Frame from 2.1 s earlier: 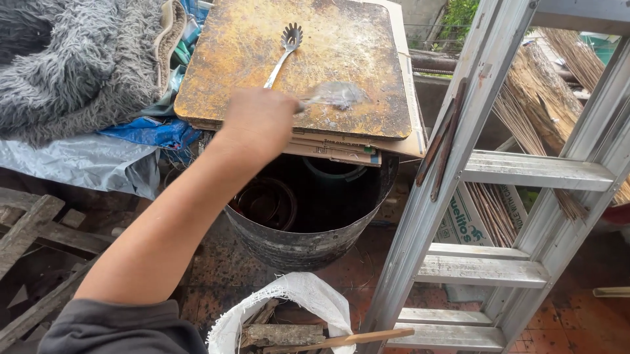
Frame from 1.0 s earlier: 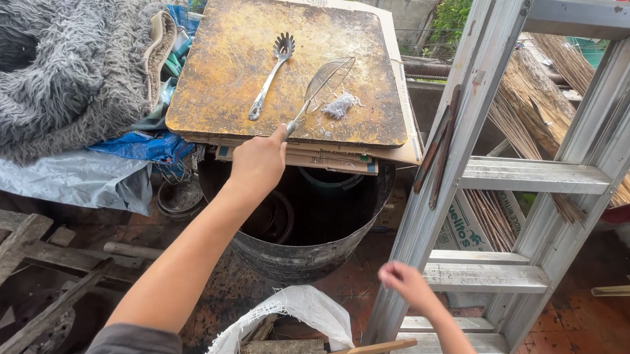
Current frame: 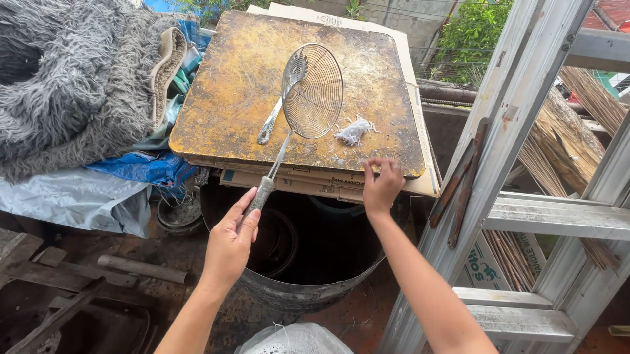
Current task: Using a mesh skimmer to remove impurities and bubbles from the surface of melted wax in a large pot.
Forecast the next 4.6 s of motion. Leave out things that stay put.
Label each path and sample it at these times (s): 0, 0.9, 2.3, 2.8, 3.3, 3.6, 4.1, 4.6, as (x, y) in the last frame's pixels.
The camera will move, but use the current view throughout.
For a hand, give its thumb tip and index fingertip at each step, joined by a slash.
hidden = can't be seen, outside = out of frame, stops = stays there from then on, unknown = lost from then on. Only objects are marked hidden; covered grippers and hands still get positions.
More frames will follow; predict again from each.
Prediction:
wire mesh skimmer: (296, 124) (340, 131) (283, 202) outside hidden hidden hidden hidden
left hand: (256, 213)/(255, 192) (311, 210)/(308, 184) (269, 310)/(269, 279) outside unknown
right hand: (365, 161)/(369, 166) (363, 151)/(363, 147) unknown

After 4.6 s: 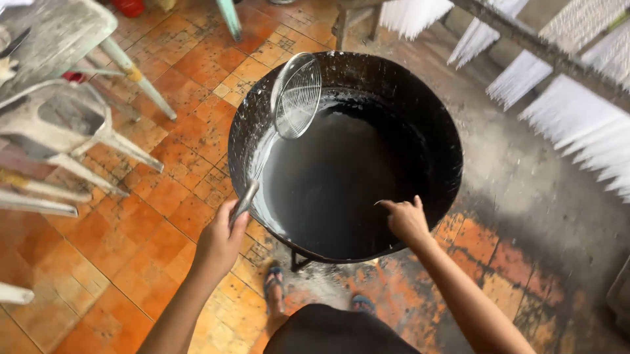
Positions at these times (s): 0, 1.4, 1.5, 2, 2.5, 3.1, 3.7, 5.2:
wire mesh skimmer: (280, 130) (359, 146) (360, 150) (349, 151) (334, 161) (329, 164) (323, 167) hidden
left hand: (245, 214)/(240, 203) (341, 159)/(347, 153) (344, 160)/(352, 155) (327, 162)/(332, 159) (320, 173)/(327, 168) (313, 171)/(323, 168) (308, 177)/(313, 172) (295, 211)/(299, 209)
right hand: (390, 218)/(384, 204) (374, 216)/(384, 206) (376, 216)/(384, 205) stops

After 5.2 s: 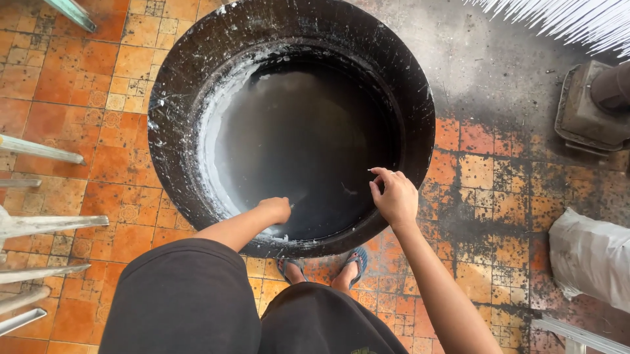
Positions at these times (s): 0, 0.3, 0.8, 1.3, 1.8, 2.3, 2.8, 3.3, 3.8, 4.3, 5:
wire mesh skimmer: hidden (313, 207) (346, 158) (338, 141) (342, 153) (328, 143) (301, 140) (325, 142) (348, 153) (351, 186) (339, 171)
small piece of white wick: (370, 170) (372, 161) (391, 144) (395, 149) (393, 147) (374, 159) (377, 165) (376, 164) (374, 165) (378, 163) (393, 156)
left hand: (279, 212)/(281, 206) (292, 217)/(290, 221) (336, 162)/(335, 167) (299, 158)/(302, 160) (308, 169)/(305, 169) (277, 163)/(279, 168) (287, 164)/(282, 163) (326, 161)/(327, 153) (346, 170)/(353, 162) (343, 192)/(345, 187) (297, 178)/(298, 180)
right hand: (372, 184)/(373, 174) (374, 179)/(376, 162) (395, 182)/(393, 148) (396, 185)/(399, 149) (395, 183)/(395, 149) (391, 182)/(380, 162) (390, 182)/(378, 169) (389, 180)/(376, 167) (389, 180)/(377, 168) (392, 182)/(380, 165) (400, 187)/(394, 158)

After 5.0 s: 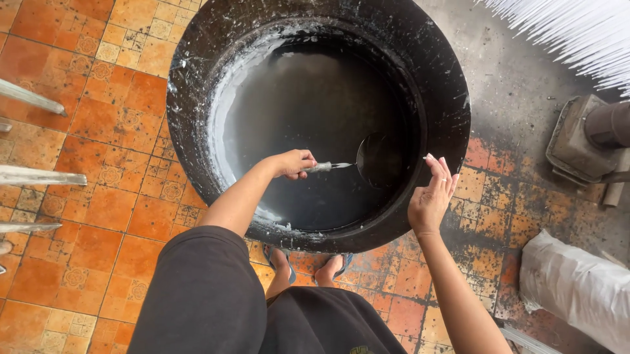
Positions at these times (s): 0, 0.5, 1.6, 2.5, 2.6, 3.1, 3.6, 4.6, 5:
wire mesh skimmer: (358, 164) (327, 111) (352, 123) (344, 157) (352, 160) (344, 143) (333, 183) (312, 134) (333, 159)
small piece of white wick: (425, 158) (419, 158) (419, 156) (414, 158) (414, 158) (414, 158) (414, 157) (393, 161) hidden
left hand: (313, 166)/(314, 167) (285, 133)/(283, 126) (297, 146)/(296, 144) (312, 166)/(309, 164) (317, 165)/(314, 165) (291, 144)/(289, 144) (299, 174)/(295, 174) (247, 166)/(249, 158) (267, 196)/(269, 187)
right hand: (425, 191)/(427, 161) (425, 191)/(424, 162) (424, 190)/(424, 162) (422, 190)/(420, 162) (422, 189)/(420, 161) (422, 188)/(420, 161) (423, 188)/(420, 161) (397, 170)/(393, 165) (370, 138)/(365, 132)

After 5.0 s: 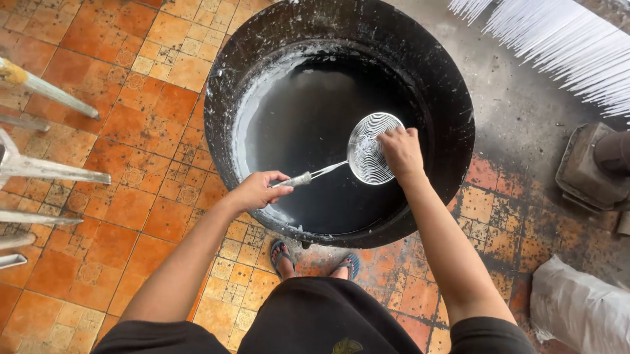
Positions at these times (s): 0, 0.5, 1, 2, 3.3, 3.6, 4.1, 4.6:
wire mesh skimmer: (351, 160) (353, 164) (350, 155) (288, 87) (340, 173) (349, 194) (344, 192) (388, 160)
left hand: (291, 190)/(292, 183) (299, 194)/(299, 189) (300, 190)/(299, 184) (247, 144)/(244, 140) (327, 255)/(318, 257) (327, 274)/(320, 273) (321, 268)/(315, 269) (301, 181)/(296, 193)
right hand: (385, 147)/(380, 142) (386, 149)/(381, 145) (395, 150)/(392, 152) (412, 187)/(415, 189) (400, 197)/(402, 194) (410, 195)/(409, 195) (370, 213)/(377, 193) (361, 221)/(364, 224)

